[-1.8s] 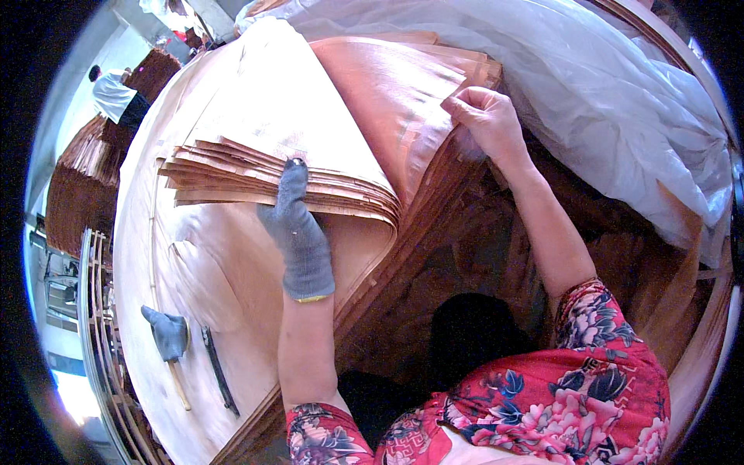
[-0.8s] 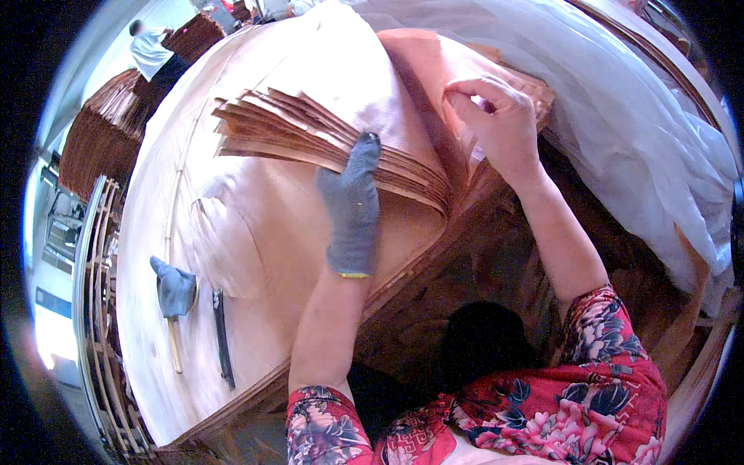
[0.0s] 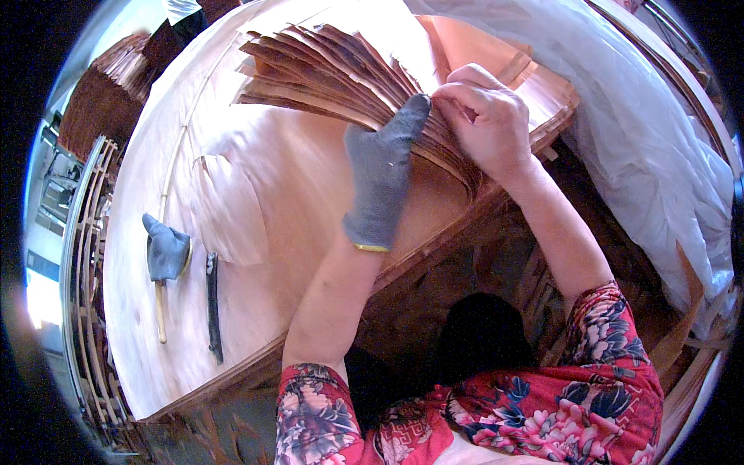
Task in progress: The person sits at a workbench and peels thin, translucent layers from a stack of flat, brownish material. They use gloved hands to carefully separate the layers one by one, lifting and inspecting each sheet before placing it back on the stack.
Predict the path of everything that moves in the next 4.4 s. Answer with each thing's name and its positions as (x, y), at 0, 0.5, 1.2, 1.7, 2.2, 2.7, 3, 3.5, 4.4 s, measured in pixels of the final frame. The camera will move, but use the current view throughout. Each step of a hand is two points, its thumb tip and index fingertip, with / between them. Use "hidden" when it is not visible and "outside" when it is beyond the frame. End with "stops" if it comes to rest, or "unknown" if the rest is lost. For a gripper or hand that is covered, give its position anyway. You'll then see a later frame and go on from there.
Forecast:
bundle of thin wood veneer sheets: (355, 79) (350, 84) (340, 86) (337, 86) (331, 85) (345, 89) stops
left hand: (422, 102)/(415, 92) (395, 101)/(384, 89) (395, 102)/(387, 89) (397, 99)/(393, 83) (400, 101)/(397, 93) (398, 101)/(388, 90) stops
right hand: (440, 99)/(442, 96) (426, 104)/(429, 108) (418, 106)/(440, 100) (432, 90)/(443, 89) (405, 71)/(428, 73) (458, 70)/(455, 87) (462, 77)/(455, 84) (434, 103)/(398, 94) (454, 104)/(451, 92)

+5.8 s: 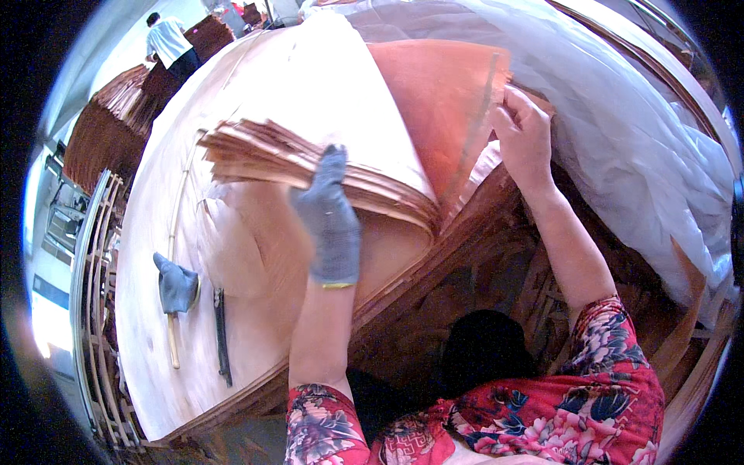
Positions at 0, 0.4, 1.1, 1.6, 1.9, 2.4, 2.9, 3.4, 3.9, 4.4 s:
bundle of thin wood veneer sheets: (316, 145) (306, 166) (314, 170) (295, 176) (279, 230) (289, 238) (314, 234) stops
torn thin veneer sheet: (442, 105) (446, 133) (458, 108) (362, 92) (332, 127) (334, 135) (318, 134) (336, 125) (324, 119) (314, 127)
left hand: (343, 150)/(337, 141) (264, 167)/(266, 159) (279, 170)/(278, 163) (295, 159)/(285, 148) (245, 216)/(255, 204) (249, 220)/(262, 207) (188, 248)/(216, 223) (268, 144)/(278, 133) (289, 152)/(309, 176) (310, 183)/(322, 185)
right hand: (500, 108)/(494, 110) (510, 134)/(500, 126) (474, 150)/(475, 121) (389, 175)/(377, 140) (324, 217)/(304, 185) (315, 212)/(302, 188) (329, 184)/(310, 161) (364, 159)/(351, 130) (342, 175)/(328, 145) (330, 184)/(316, 158)

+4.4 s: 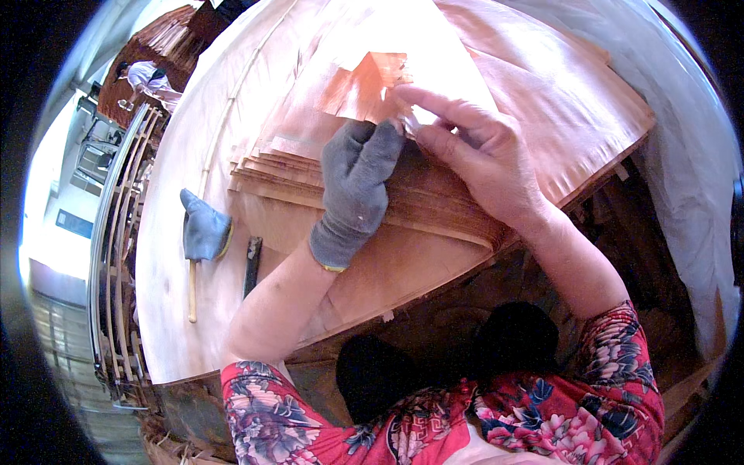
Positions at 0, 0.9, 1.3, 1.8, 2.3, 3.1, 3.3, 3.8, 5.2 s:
torn thin veneer sheet: (407, 58) (392, 74) (397, 81) (388, 71) (385, 69) (399, 53) (395, 55) (410, 58) (399, 65)
left hand: (392, 126)/(403, 131) (371, 120)/(379, 115) (350, 113)/(363, 113) (377, 112)/(397, 119) (384, 109)/(407, 123) (406, 108)/(417, 123) (418, 111)/(422, 112) (400, 115)/(406, 116) (385, 110)/(398, 118)
right hand: (418, 132)/(404, 96) (470, 119)/(459, 95) (470, 148)/(487, 99) (478, 128)/(467, 88) (465, 135)/(450, 107) (436, 134)/(426, 97) (447, 138)/(422, 102) (456, 144)/(423, 103) (442, 147)/(408, 112)

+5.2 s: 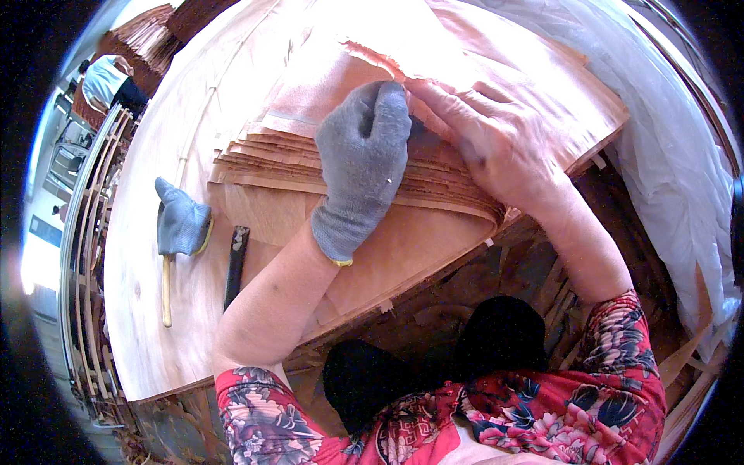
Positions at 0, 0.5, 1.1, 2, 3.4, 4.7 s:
bundle of thin wood veneer sheets: (378, 174) (378, 174) (378, 174) (378, 174) (378, 174) (394, 141)
torn thin veneer sheet: (413, 46) (406, 47) (403, 49) (407, 53) (430, 50) (523, 110)
left hand: (396, 87)/(403, 100) (393, 89)/(405, 104) (378, 91)/(390, 116) (380, 102)/(389, 122) (383, 98)/(384, 125) (316, 104)/(329, 99)
right hand: (448, 127)/(420, 90) (426, 100)/(418, 78) (414, 93)/(416, 91) (416, 80)/(418, 82) (454, 59)/(437, 63) (614, 149)/(618, 137)

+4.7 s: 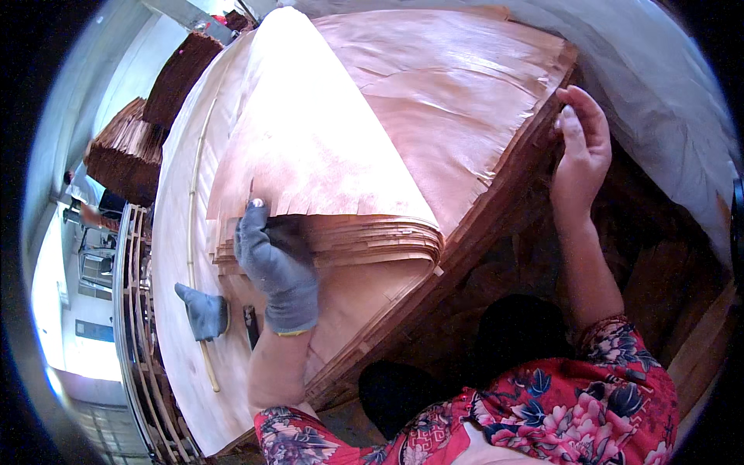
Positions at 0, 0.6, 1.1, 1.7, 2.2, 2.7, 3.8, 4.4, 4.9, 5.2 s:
bundle of thin wood veneer sheets: (331, 203) (342, 203) (338, 208) (316, 212) (296, 214) (273, 193) (282, 137) (289, 127) (303, 133) (295, 148)
torn thin veneer sheet: (448, 110) (448, 110) (422, 93) hidden hidden hidden hidden hidden hidden hidden
left hand: (252, 205)/(262, 194) (249, 206)/(260, 191) (254, 203)/(265, 197) (271, 208)/(270, 190) (256, 200)/(265, 186) (263, 267)/(303, 260) (198, 215)/(226, 158) (259, 135)/(260, 118) (281, 131)/(285, 115) (271, 147)/(291, 130)
right hand: (568, 107)/(570, 89) (505, 148)/(545, 110) (468, 127)/(493, 74) (418, 161)/(394, 107) (387, 254)/(342, 157) (403, 202)/(377, 123) (381, 209)/(363, 129) (374, 247)/(371, 127) (386, 143)/(382, 102) (355, 183)/(371, 102)

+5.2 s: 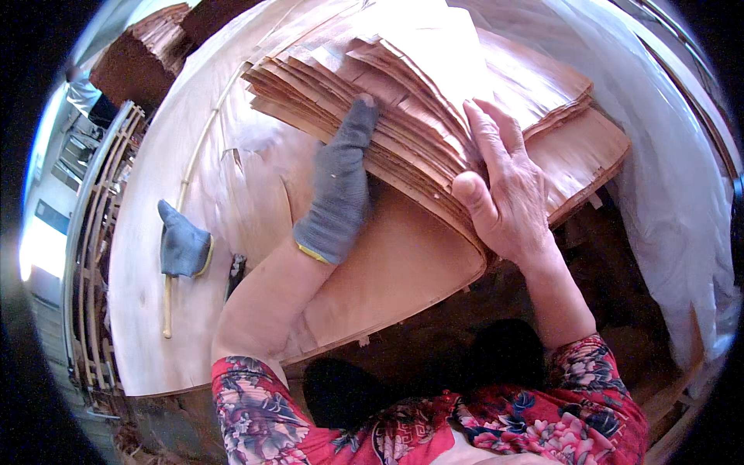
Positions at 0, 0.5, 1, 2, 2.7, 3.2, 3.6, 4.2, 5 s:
bundle of thin wood veneer sheets: (384, 110) (368, 106) (367, 128) (380, 107) (381, 114) (386, 121) (371, 130) (372, 147) (367, 139)
left hand: (360, 97)/(375, 91) (329, 105)/(369, 108) (320, 139)/(281, 145) (302, 100)/(345, 70) (329, 112)/(375, 91) (401, 118)/(414, 93) (391, 123)/(391, 107) (400, 118)/(403, 116) (407, 123)/(406, 128)
right hand: (439, 174)/(477, 108) (427, 176)/(478, 102) (399, 200)/(445, 116) (409, 196)/(461, 110) (409, 196)/(454, 114) (408, 193)/(451, 110) (405, 205)/(448, 122) (434, 131)/(463, 119) (445, 116)/(454, 109)

